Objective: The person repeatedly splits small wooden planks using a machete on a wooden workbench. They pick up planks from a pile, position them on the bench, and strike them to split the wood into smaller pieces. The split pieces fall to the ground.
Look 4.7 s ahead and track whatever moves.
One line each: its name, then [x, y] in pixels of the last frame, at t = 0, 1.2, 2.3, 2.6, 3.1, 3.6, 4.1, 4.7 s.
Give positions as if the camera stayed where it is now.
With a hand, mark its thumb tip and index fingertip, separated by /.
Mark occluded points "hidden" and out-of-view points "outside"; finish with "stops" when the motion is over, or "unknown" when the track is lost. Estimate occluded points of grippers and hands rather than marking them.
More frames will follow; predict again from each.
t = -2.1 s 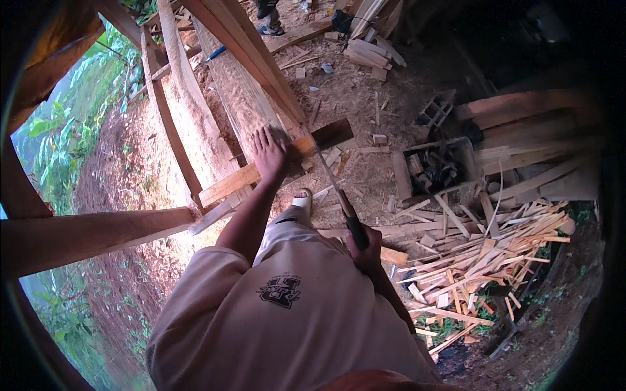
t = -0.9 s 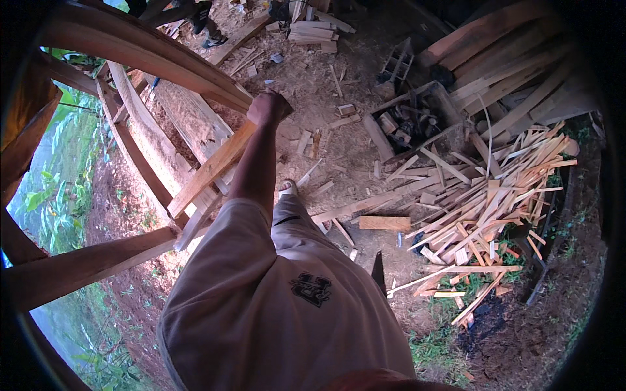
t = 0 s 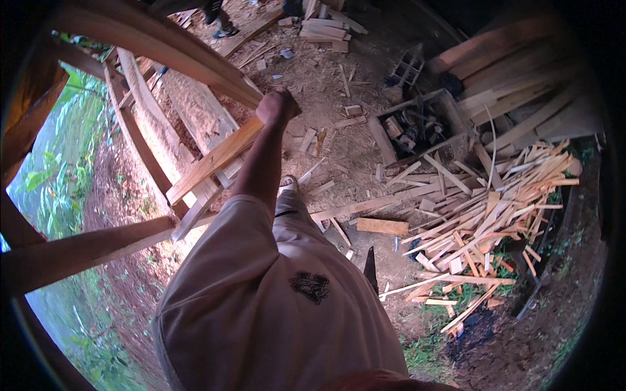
hand saw with black grip: [371, 268] [377, 224] [276, 135] [277, 137] [280, 142] [277, 142] [279, 142] [277, 134]
left hand: [284, 88]/[279, 102] [244, 108]/[241, 107] [252, 118]/[252, 124] stops
right hand: [379, 273]/[378, 278] [381, 255]/[382, 260] [301, 184]/[305, 184] [303, 188]/[308, 188] [307, 195]/[312, 194] [307, 195]/[311, 195] [306, 194]/[311, 190] [305, 181]/[308, 181]

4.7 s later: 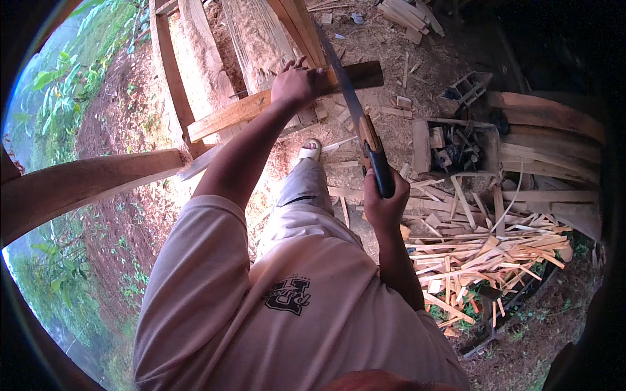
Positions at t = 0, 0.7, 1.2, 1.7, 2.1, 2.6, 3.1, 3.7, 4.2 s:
hand saw with black grip: [356, 108] [350, 77] [344, 76] [344, 84] [346, 89] [357, 109] [355, 128] [362, 137] [361, 131]
left hand: [323, 71]/[315, 78] [335, 94]/[320, 69] [327, 99]/[317, 73] stops
right hand: [368, 172]/[370, 173] [359, 130]/[361, 140] [354, 127]/[357, 138] [355, 138]/[359, 146] [356, 146]/[360, 152] [365, 171]/[368, 179] [350, 203]/[360, 197] [370, 202]/[375, 209] [373, 202]/[379, 207]

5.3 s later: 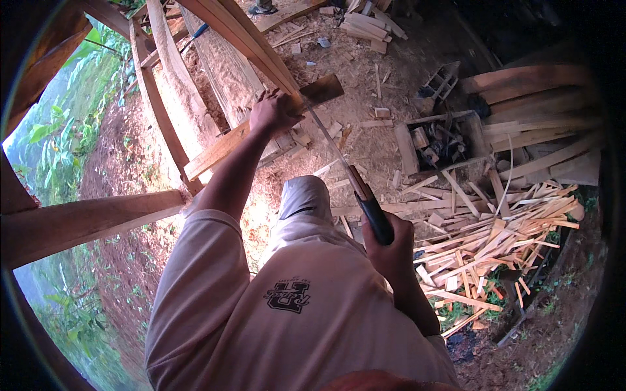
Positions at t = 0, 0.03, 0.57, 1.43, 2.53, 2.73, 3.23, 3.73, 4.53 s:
hand saw with black grip: [341, 160] [341, 158] [319, 124] [326, 168] [323, 177] [322, 173] [317, 151] [317, 162] [315, 129]
wooden plank with dark end: [264, 125] [263, 125] [262, 126] [274, 131] [268, 139] [267, 139] [269, 136] stops
left hand: [303, 117]/[289, 98] [302, 117]/[289, 98] [301, 119]/[290, 98] [309, 142]/[298, 117] [306, 143]/[302, 122] [305, 143]/[302, 123] [305, 139]/[303, 127] [301, 142]/[297, 128] [303, 138]/[297, 125]
right hand: [364, 220]/[371, 228] [364, 218]/[371, 226] [338, 170]/[345, 178] [317, 226]/[327, 218] [325, 251]/[337, 256] [326, 232]/[338, 237] [319, 201]/[328, 204] [319, 223]/[327, 224] [320, 178]/[326, 183]

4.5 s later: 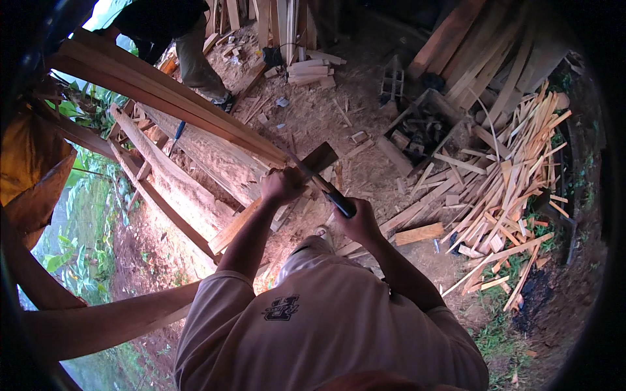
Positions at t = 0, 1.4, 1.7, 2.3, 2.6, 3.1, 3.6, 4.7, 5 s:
hand saw with black grip: [310, 174] [318, 186] [309, 178] [338, 210] [309, 175] [348, 221] [310, 175] [305, 169] [339, 210]
right hand: [333, 210]/[339, 213] [344, 223]/[349, 226] [331, 213]/[337, 216] [368, 253]/[373, 252] [336, 214]/[344, 218] [375, 268]/[382, 268] [339, 214]/[347, 217] [329, 205]/[337, 211] [365, 252]/[372, 253]

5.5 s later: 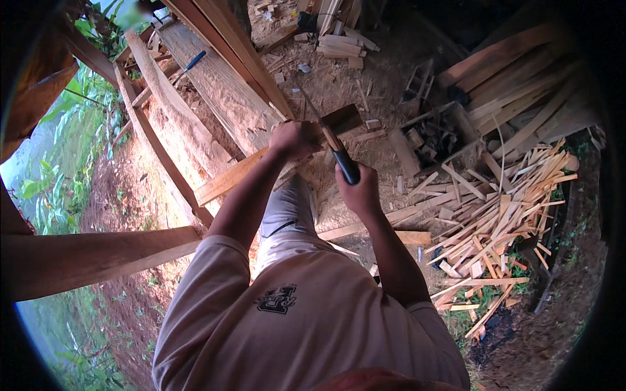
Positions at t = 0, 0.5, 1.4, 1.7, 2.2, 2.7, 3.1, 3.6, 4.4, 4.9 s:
hand saw with black grip: [324, 127] [359, 200] [357, 199] [350, 182] [330, 145] [360, 204] [319, 120] [331, 135] [321, 119] [355, 199]
right hand: [338, 172]/[346, 182] [375, 248]/[380, 251] [372, 254]/[376, 258] [366, 234]/[372, 242] [343, 193]/[348, 196] [379, 263]/[384, 268] [328, 169]/[338, 180] [346, 186]/[354, 196] [338, 169]/[346, 181] [368, 256]/[374, 265]

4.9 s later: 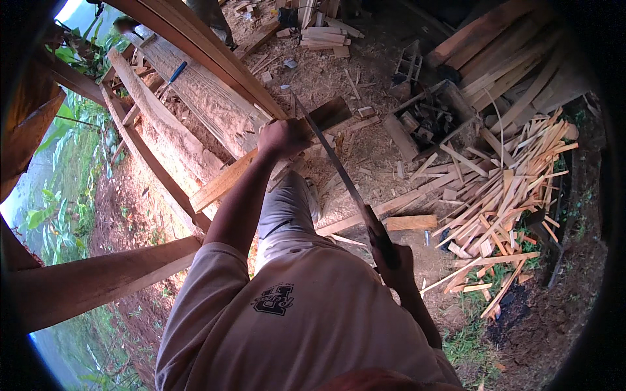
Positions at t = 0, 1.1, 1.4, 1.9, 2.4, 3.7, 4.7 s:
hand saw with black grip: [353, 192] [355, 197] [344, 174] [323, 139] [351, 183] [308, 108] [308, 110]
right hand: [370, 249]/[378, 258] [372, 254]/[378, 257] [364, 225]/[375, 235] [340, 189]/[350, 197] [372, 233]/[382, 245] [325, 144]/[338, 156] [329, 151]/[341, 161]

